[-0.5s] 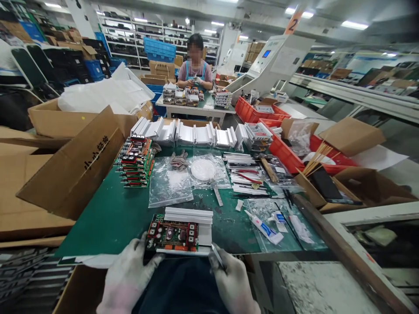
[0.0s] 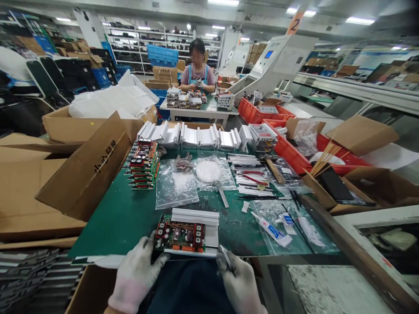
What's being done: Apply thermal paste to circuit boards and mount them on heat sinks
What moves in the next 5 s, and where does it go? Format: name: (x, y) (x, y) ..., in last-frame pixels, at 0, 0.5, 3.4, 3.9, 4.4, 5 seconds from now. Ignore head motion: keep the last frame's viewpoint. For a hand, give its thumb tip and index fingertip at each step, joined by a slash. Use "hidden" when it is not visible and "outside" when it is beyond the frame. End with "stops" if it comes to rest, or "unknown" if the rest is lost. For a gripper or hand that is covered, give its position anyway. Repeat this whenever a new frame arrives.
narrow white strip: (226, 257) (225, 257) (242, 217) stops
red-handled cutting pliers: (255, 181) (255, 181) hidden (339, 236) (250, 266) (242, 268)
right hand: (219, 252)/(214, 267) (219, 251)/(212, 248) (246, 171)/(252, 170) (338, 226)/(300, 215) (242, 276)/(234, 270) (232, 284)/(230, 281)

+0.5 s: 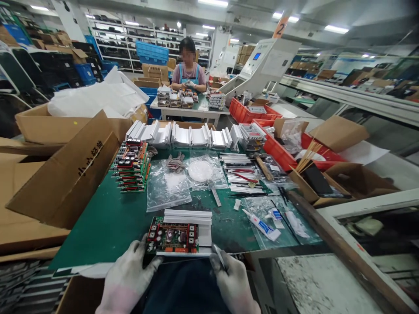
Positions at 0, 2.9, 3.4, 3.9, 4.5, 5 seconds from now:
narrow white strip: (219, 256) (234, 215) stops
red-handled cutting pliers: (245, 178) hidden (321, 228) (242, 262) (234, 265) (241, 256)
right hand: (212, 250)/(206, 247) (238, 169)/(243, 168) (321, 219)/(288, 210) (236, 273)/(227, 267) (226, 282)/(224, 279) (229, 271)/(223, 257)

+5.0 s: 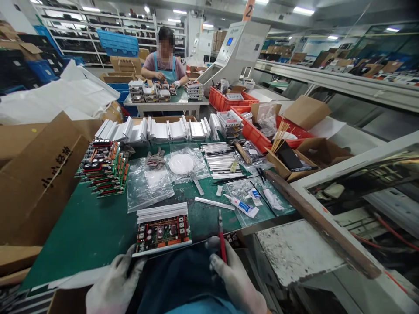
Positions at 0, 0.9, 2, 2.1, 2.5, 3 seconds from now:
narrow white strip: (215, 203) (206, 201) (198, 213) (198, 214) (197, 213) (202, 210)
red-handled cutting pliers: (222, 239) (231, 172) stops
left hand: (132, 268)/(138, 253) (127, 256)/(124, 240) (143, 252)/(139, 231) stops
right hand: (211, 255)/(207, 244) (210, 203)/(212, 198) (210, 216)/(200, 212) (209, 215)/(200, 212) (208, 214)/(199, 211) (211, 211)/(209, 202)

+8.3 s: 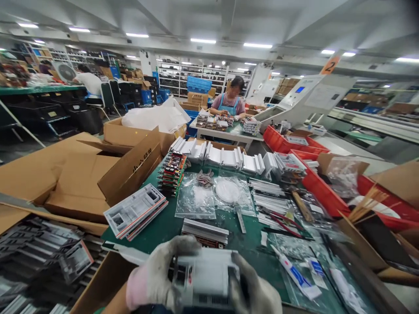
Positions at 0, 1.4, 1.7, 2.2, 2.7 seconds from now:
white ribbed heat sink base: (205, 235) (206, 258) (205, 257) (206, 247) (203, 249)
white printed cover panel: (206, 275) (206, 243) (203, 247) (207, 230) (207, 231)
left hand: (189, 310)/(192, 248) (187, 260)/(192, 237) (184, 276)/(185, 227) (194, 259)/(190, 219) (193, 260)/(190, 223)

